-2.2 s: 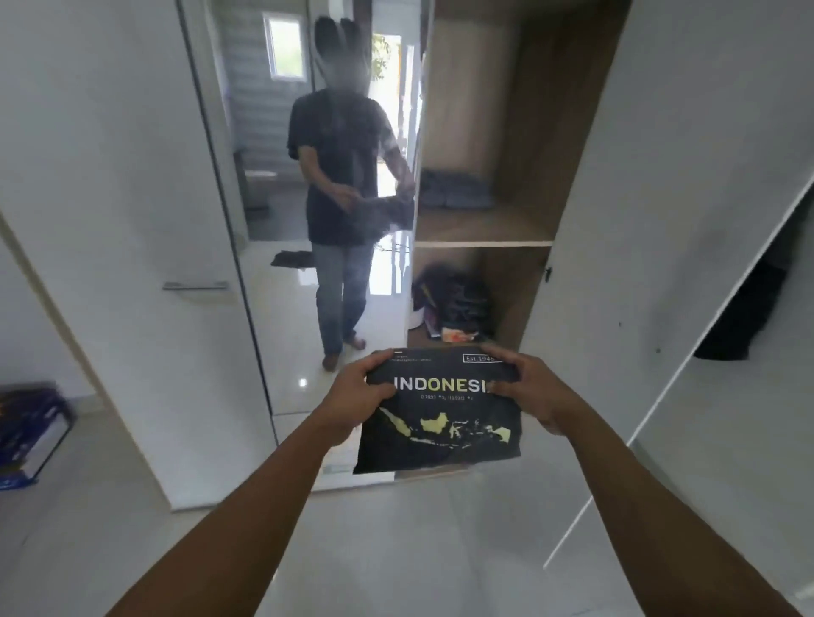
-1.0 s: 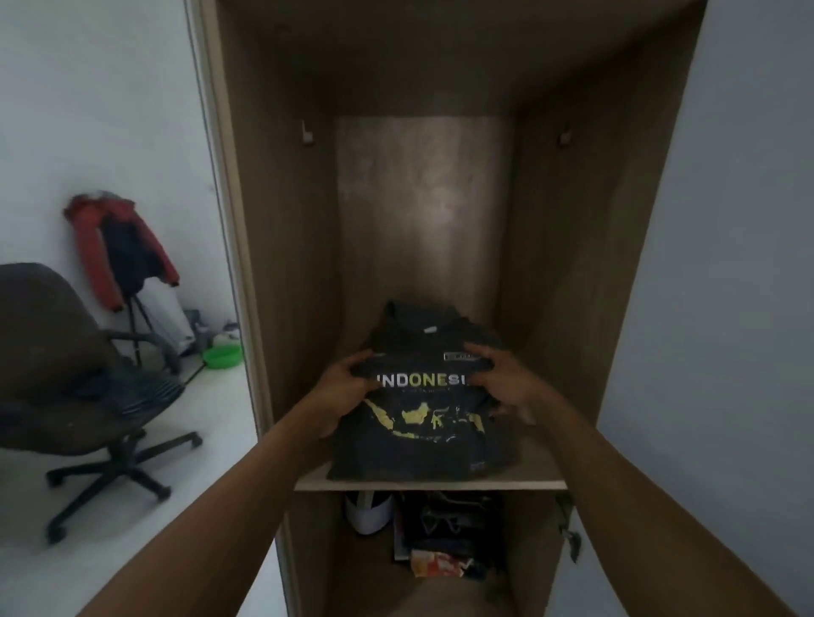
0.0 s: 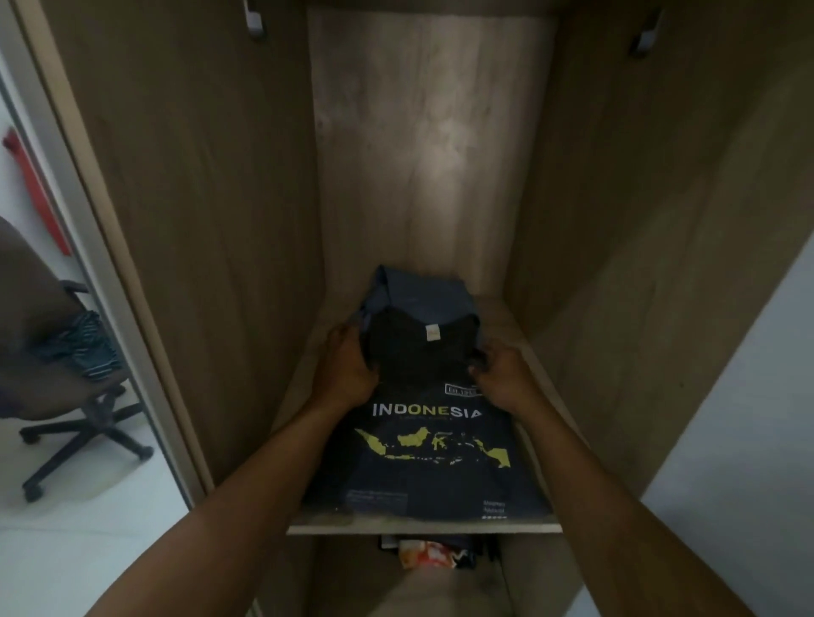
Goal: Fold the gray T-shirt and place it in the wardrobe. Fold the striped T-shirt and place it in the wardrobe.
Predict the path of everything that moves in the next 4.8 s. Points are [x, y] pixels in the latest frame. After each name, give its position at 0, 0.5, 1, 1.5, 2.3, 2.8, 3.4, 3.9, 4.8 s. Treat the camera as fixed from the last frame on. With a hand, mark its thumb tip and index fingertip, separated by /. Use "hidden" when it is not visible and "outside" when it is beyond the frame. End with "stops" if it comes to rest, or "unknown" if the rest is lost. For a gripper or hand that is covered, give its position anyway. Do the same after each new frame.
dark gray Indonesia T-shirt: [426, 422] [424, 419] [424, 422] [419, 477] hidden hidden hidden hidden hidden
left hand: [382, 365]/[363, 326] [410, 429]/[398, 391] [414, 456]/[388, 410] outside/[207, 574] unknown
right hand: [462, 367]/[474, 352] [444, 421]/[460, 395] [447, 442]/[457, 411] [277, 557]/[286, 513] unknown

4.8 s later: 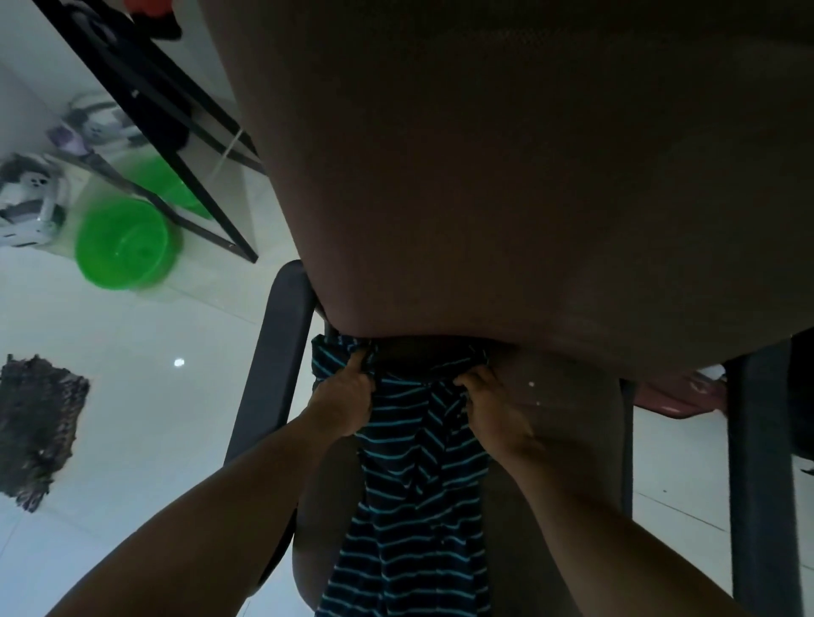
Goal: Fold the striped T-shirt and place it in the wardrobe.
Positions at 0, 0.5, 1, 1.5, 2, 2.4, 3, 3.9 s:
black and teal striped T-shirt: [417, 483] [419, 494] outside hidden hidden hidden hidden hidden
left hand: [365, 402]/[373, 391] [338, 394]/[364, 377] [226, 570]/[262, 584] unknown
right hand: [473, 396]/[453, 377] [491, 416]/[475, 414] outside unknown

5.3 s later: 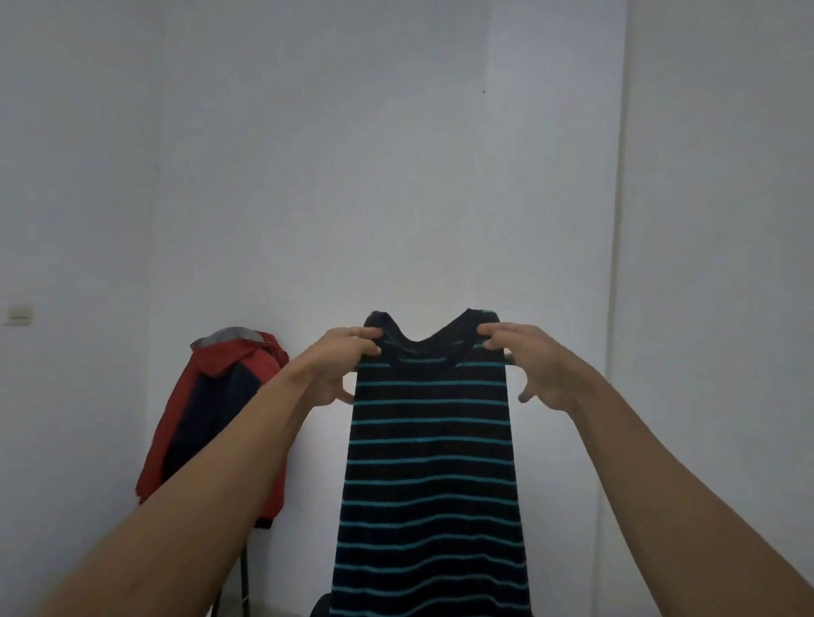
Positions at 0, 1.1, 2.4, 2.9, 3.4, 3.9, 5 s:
black and teal striped T-shirt: [431, 471] [455, 574] outside outside outside outside outside
left hand: [375, 352]/[387, 333] [420, 450]/[429, 441] outside outside outside outside outside
right hand: [487, 340]/[472, 329] [496, 444]/[487, 449] outside outside outside outside outside

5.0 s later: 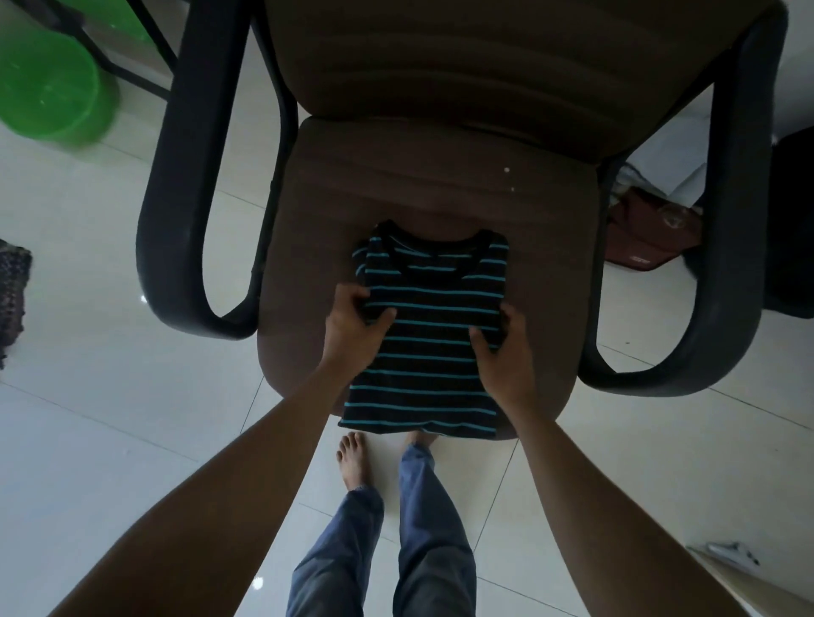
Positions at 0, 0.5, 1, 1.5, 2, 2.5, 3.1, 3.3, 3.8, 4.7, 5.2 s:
black and teal striped T-shirt: [427, 335] [424, 336] [432, 322] [536, 432] outside outside hidden hidden hidden outside outside
left hand: [395, 311]/[371, 296] [402, 321]/[410, 291] [406, 338]/[412, 277] outside/[611, 579] unknown
right hand: [471, 329]/[497, 305] [459, 330]/[474, 272] [503, 353]/[520, 285] outside unknown

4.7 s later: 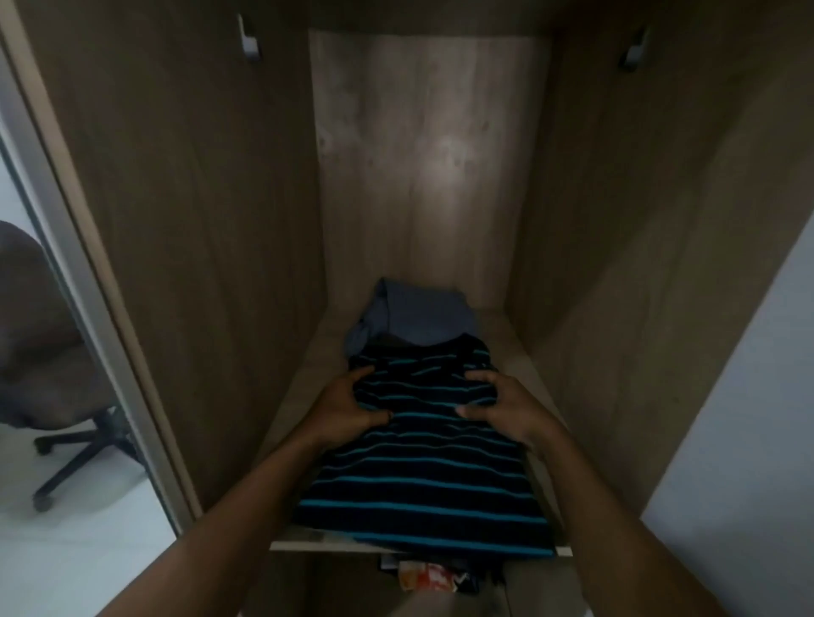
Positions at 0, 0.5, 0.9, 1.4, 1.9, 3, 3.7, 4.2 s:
black and teal striped T-shirt: [425, 452] [424, 435] [424, 421] [441, 403] [441, 403] hidden hidden hidden
white wardrobe door: [757, 445] [757, 445] [757, 445] [757, 445] [757, 445] [673, 229] [459, 318] [452, 349]
left hand: [397, 417]/[376, 367] [420, 456]/[402, 415] [414, 463]/[389, 424] outside/[339, 536] unknown
right hand: [451, 408]/[463, 375] [435, 436]/[451, 408] [436, 442]/[450, 430] outside/[498, 502] unknown

